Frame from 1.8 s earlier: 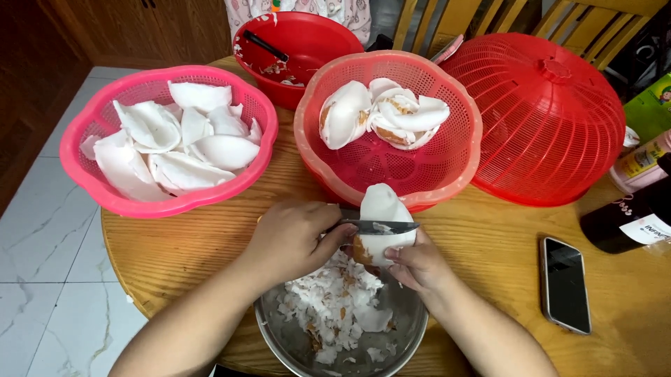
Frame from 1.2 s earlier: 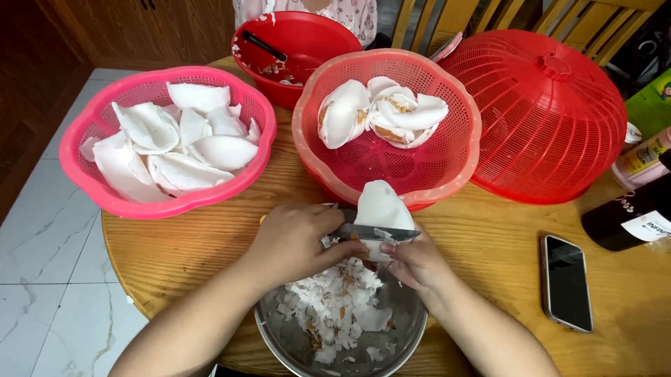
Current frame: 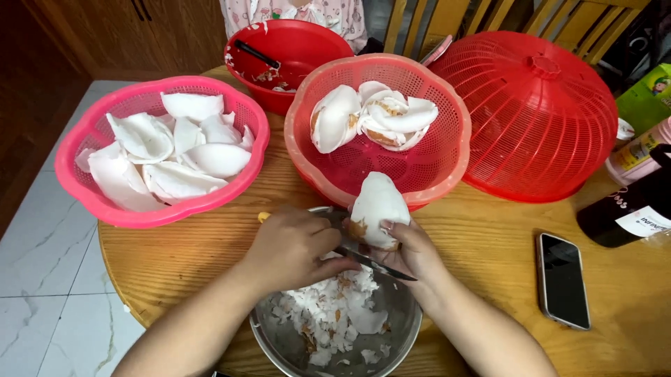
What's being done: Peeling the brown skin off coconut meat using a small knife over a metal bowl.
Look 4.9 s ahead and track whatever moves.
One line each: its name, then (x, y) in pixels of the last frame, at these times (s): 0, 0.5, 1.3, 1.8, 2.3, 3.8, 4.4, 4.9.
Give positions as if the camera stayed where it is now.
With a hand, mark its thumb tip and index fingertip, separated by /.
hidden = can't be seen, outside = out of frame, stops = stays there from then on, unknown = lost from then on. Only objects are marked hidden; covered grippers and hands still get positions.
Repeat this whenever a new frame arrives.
small knife with yellow handle: (350, 253) (347, 232) (344, 223) (340, 214) (348, 231) (344, 223) (341, 219) (344, 231)
left hand: (356, 260)/(333, 250) (344, 242)/(341, 228) (339, 222)/(332, 223) (333, 217)/(327, 218) (342, 232)/(337, 232) (336, 223)/(331, 230) (334, 221)/(338, 215) (349, 245)/(338, 229)
right hand: (373, 218)/(370, 200) (378, 232)/(376, 205) (370, 239)/(373, 209) (362, 247)/(367, 213) (369, 239)/(372, 210) (372, 241)/(367, 213) (372, 232)/(364, 209) (374, 234)/(367, 213)

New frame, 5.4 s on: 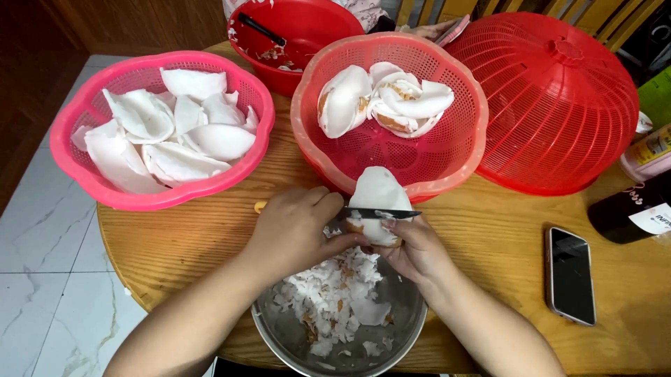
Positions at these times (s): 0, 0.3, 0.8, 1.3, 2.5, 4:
right hand: (382, 222)/(375, 201) (381, 219)/(373, 201) (380, 215)/(375, 198) (392, 210)/(374, 202) (385, 212)/(375, 200) (385, 212)/(377, 195)

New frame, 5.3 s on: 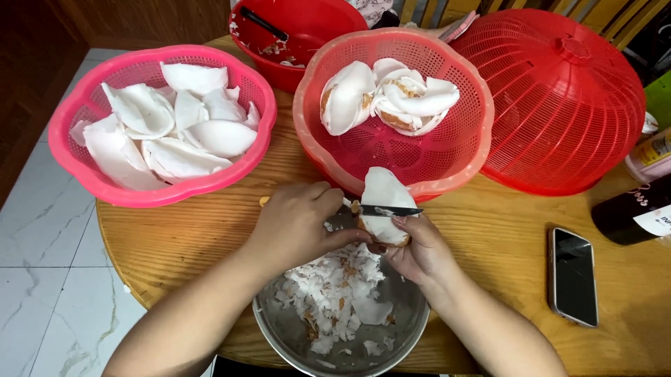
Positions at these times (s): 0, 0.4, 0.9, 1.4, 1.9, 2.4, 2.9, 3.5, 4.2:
small knife with yellow handle: (351, 209) (352, 220) (353, 212) (353, 219) (356, 227) (343, 216) (361, 207) (365, 220) (357, 210)
piece of coconut meat: (387, 204) (386, 204) (386, 204) (385, 204) (386, 203) (397, 196) (391, 195) (384, 199) (383, 203)
left hand: (362, 235)/(340, 209) (360, 233)/(340, 218) (363, 233)/(343, 212) (362, 233)/(345, 216) (366, 238)/(350, 221) (337, 220)/(333, 211) (376, 229)/(350, 213) (381, 227)/(355, 224) (377, 231)/(346, 212)
right hand: (391, 216)/(375, 204) (392, 212)/(375, 205) (395, 213)/(376, 205) (393, 210)/(377, 205) (398, 205)/(381, 209) (402, 199)/(389, 188) (406, 204)/(385, 186) (409, 200)/(380, 191) (400, 205)/(380, 192)

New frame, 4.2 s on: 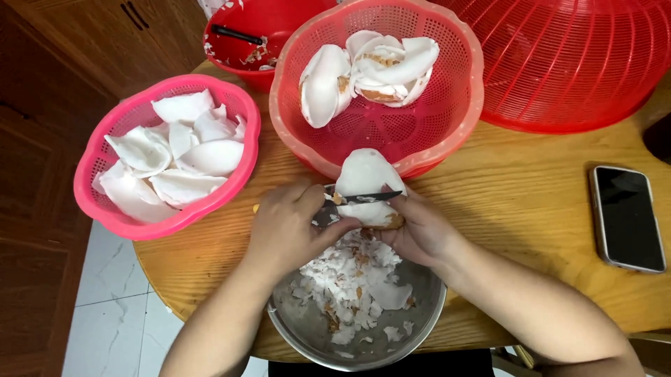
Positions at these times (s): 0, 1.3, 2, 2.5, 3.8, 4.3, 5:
right hand: (384, 186)/(366, 177) (373, 195)/(363, 183) (378, 192)/(364, 176) (381, 185)/(365, 173) (387, 179)/(364, 177) (387, 177)/(366, 171) (384, 184)/(368, 169)

